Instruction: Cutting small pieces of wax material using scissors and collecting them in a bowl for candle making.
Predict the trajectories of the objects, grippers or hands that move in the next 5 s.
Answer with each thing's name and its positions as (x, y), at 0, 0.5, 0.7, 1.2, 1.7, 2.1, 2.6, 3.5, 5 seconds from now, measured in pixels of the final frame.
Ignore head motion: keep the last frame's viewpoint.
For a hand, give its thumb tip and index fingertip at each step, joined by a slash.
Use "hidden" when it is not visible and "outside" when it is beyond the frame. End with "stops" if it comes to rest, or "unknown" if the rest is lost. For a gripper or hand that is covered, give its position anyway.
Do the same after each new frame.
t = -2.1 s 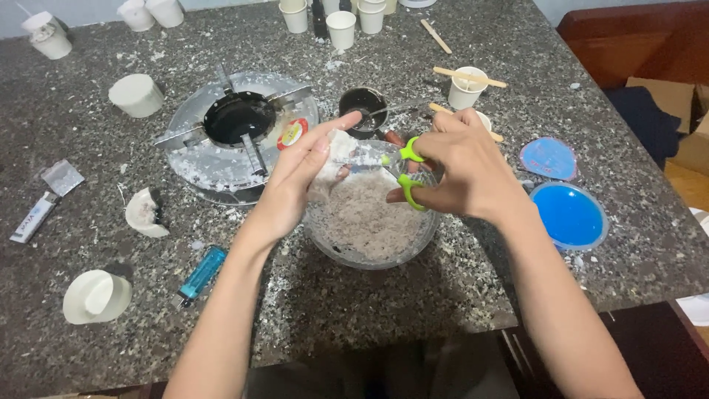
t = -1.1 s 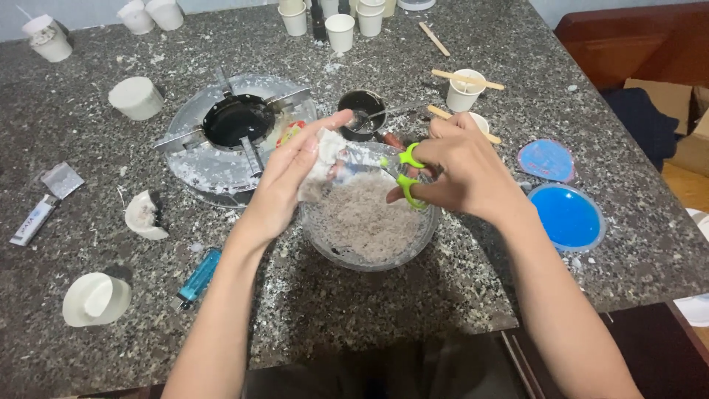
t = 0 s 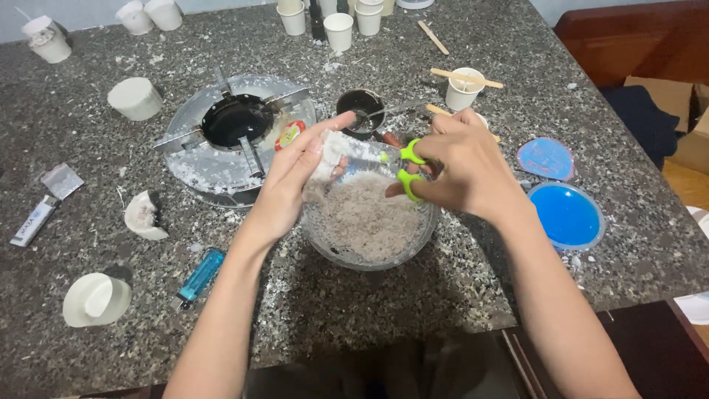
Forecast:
green-handled scissors: (389, 160) (396, 162) (395, 160) (396, 164) (393, 168) (391, 168) (399, 164) (395, 171) (393, 174)
white wax chunk: (328, 156) (328, 162) (326, 163) (325, 162) (329, 161) (335, 165) (330, 166) (351, 168) (343, 168)
left hand: (322, 144)/(351, 116) (324, 145)/(352, 121) (323, 142)/(351, 117) (318, 146)/(350, 116) (322, 150)/(353, 117) (330, 153)/(357, 121) (326, 151)/(354, 123) (341, 160)/(373, 135) (333, 160)/(365, 131)
right hand: (388, 193)/(437, 182) (401, 189)/(452, 182) (395, 188)/(444, 178) (390, 185)/(450, 185) (384, 194)/(431, 181) (380, 202)/(422, 182) (391, 178)/(435, 177) (379, 187)/(432, 188) (378, 198)/(428, 187)

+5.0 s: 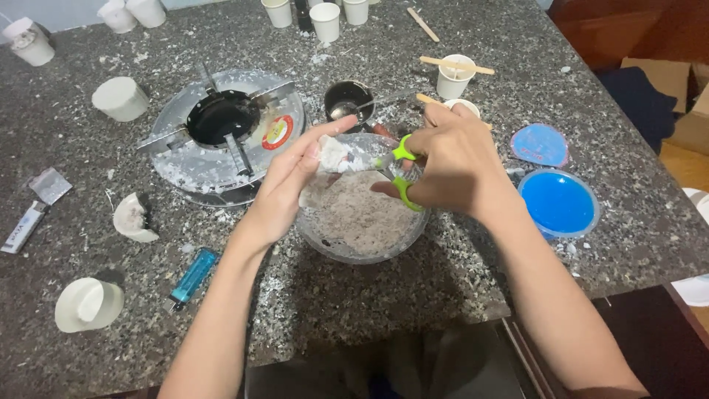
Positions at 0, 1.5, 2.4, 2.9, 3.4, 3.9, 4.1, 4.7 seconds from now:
white wax chunk: (329, 161) (314, 159) (310, 158) (317, 158) (324, 159) (310, 161) (315, 161) (314, 154)
left hand: (318, 152)/(351, 121) (309, 144)/(335, 110) (302, 136)/(330, 103) (310, 143)/(339, 109) (317, 144)/(346, 115) (306, 141)/(333, 105) stops
right hand: (370, 190)/(420, 177) (365, 190)/(419, 177) (372, 184)/(422, 175) (376, 182)/(437, 175) (371, 182)/(418, 180) (379, 176)/(433, 172) (373, 181)/(425, 173) (380, 175)/(427, 171)

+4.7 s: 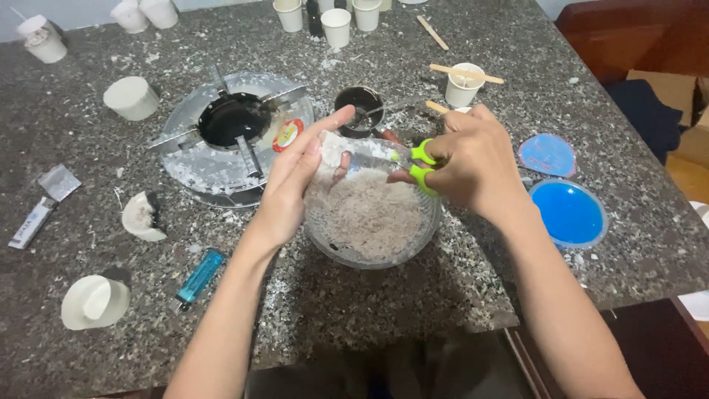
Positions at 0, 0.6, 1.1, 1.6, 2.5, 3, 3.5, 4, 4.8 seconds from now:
white wax chunk: (327, 158) (332, 159) (334, 159) (328, 160) (317, 157) (339, 160) (315, 160) (345, 161) (331, 162)
left hand: (320, 146)/(349, 111) (324, 147)/(356, 115) (327, 144)/(354, 111) (320, 141)/(349, 111) (297, 133)/(327, 96) (323, 144)/(358, 113) (298, 131)/(332, 99) (328, 148)/(364, 121) (321, 139)/(351, 111)
right hand: (389, 181)/(436, 178) (383, 189)/(440, 182) (376, 192)/(423, 188) (389, 178)/(436, 181) (398, 172)/(438, 180) (388, 186)/(421, 179) (392, 177)/(428, 181) (394, 183)/(427, 182) (397, 180)/(428, 176)

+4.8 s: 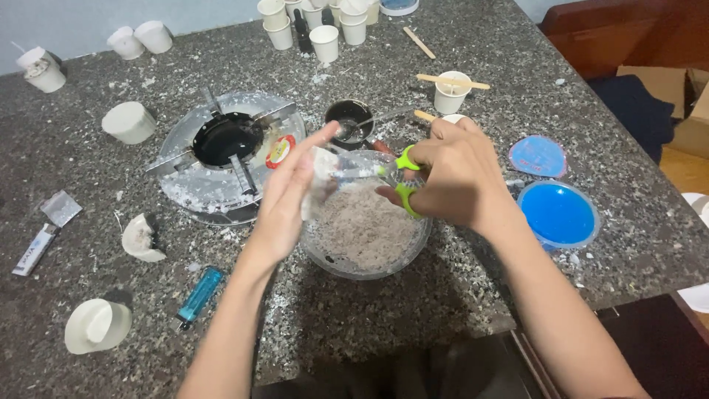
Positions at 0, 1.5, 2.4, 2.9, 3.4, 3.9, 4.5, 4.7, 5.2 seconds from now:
white wax chunk: (319, 177) (311, 176) (323, 175) (302, 174) (318, 174) (310, 178) (317, 180) (313, 181) (327, 182)
left hand: (306, 157)/(336, 127) (295, 153)/(328, 122) (310, 159)/(344, 133) (286, 150)/(313, 120) (305, 157)/(338, 130) (298, 153)/(329, 126) (306, 159)/(339, 131) (301, 156)/(328, 126) (316, 162)/(347, 136)
right hand: (386, 191)/(417, 185) (395, 182)/(433, 190) (410, 184)/(437, 189) (408, 176)/(437, 185) (398, 185)/(434, 185) (392, 186)/(431, 188) (410, 193)/(434, 196) (417, 182)/(440, 191) (387, 198)/(415, 197)

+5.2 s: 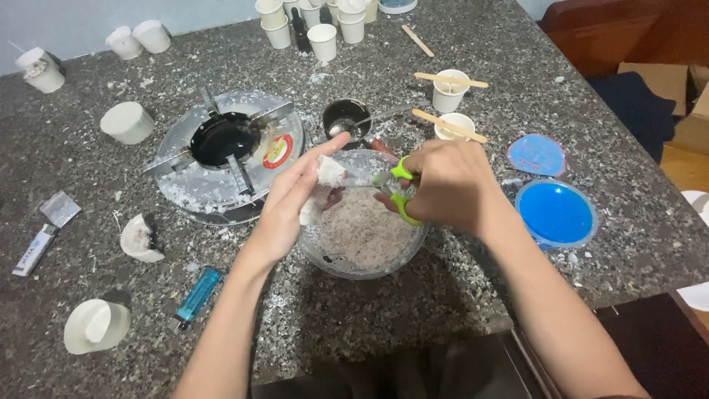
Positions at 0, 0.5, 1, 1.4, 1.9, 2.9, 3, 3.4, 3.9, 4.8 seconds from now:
green-handled scissors: (380, 182) (387, 168) (383, 178) (387, 165) (380, 176) (374, 177) (383, 179) (385, 173) stops
white wax chunk: (325, 181) (313, 178) (326, 175) (315, 167) (339, 178) (324, 174) (328, 173) (311, 175) stops
left hand: (313, 161)/(345, 135) (301, 154)/(332, 124) (312, 161)/(346, 129) (298, 152)/(329, 123) (301, 159)/(334, 133) (313, 168)/(343, 142) (312, 168)/(343, 139) (298, 161)/(328, 135) (293, 157)/(321, 125) (298, 153)/(331, 126)
right hand: (386, 197)/(413, 196) (406, 178)/(438, 188) (387, 188)/(417, 192) (410, 172)/(439, 186) (389, 189)/(414, 193) (376, 200)/(405, 196) (392, 199)/(414, 194) (415, 190)/(437, 193) (387, 192)/(411, 187) (387, 191)/(418, 187)

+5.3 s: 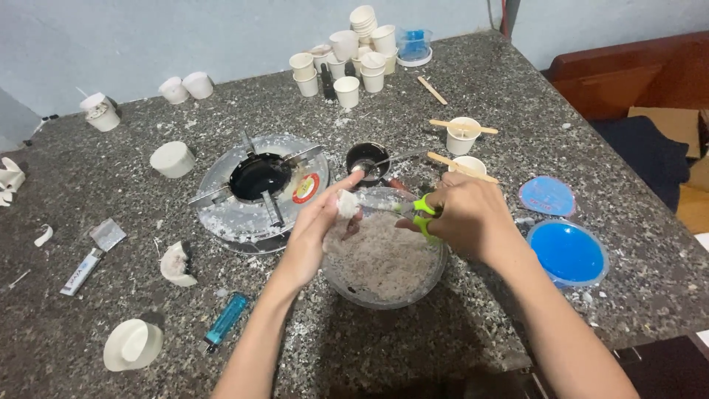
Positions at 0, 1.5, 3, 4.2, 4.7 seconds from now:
green-handled scissors: (402, 208) (405, 207) (408, 201) (408, 195) (406, 207)
right hand: (414, 221)/(438, 228) (404, 220)/(439, 220) (435, 215)/(446, 217) (425, 208)/(445, 210) (421, 214)/(440, 218)

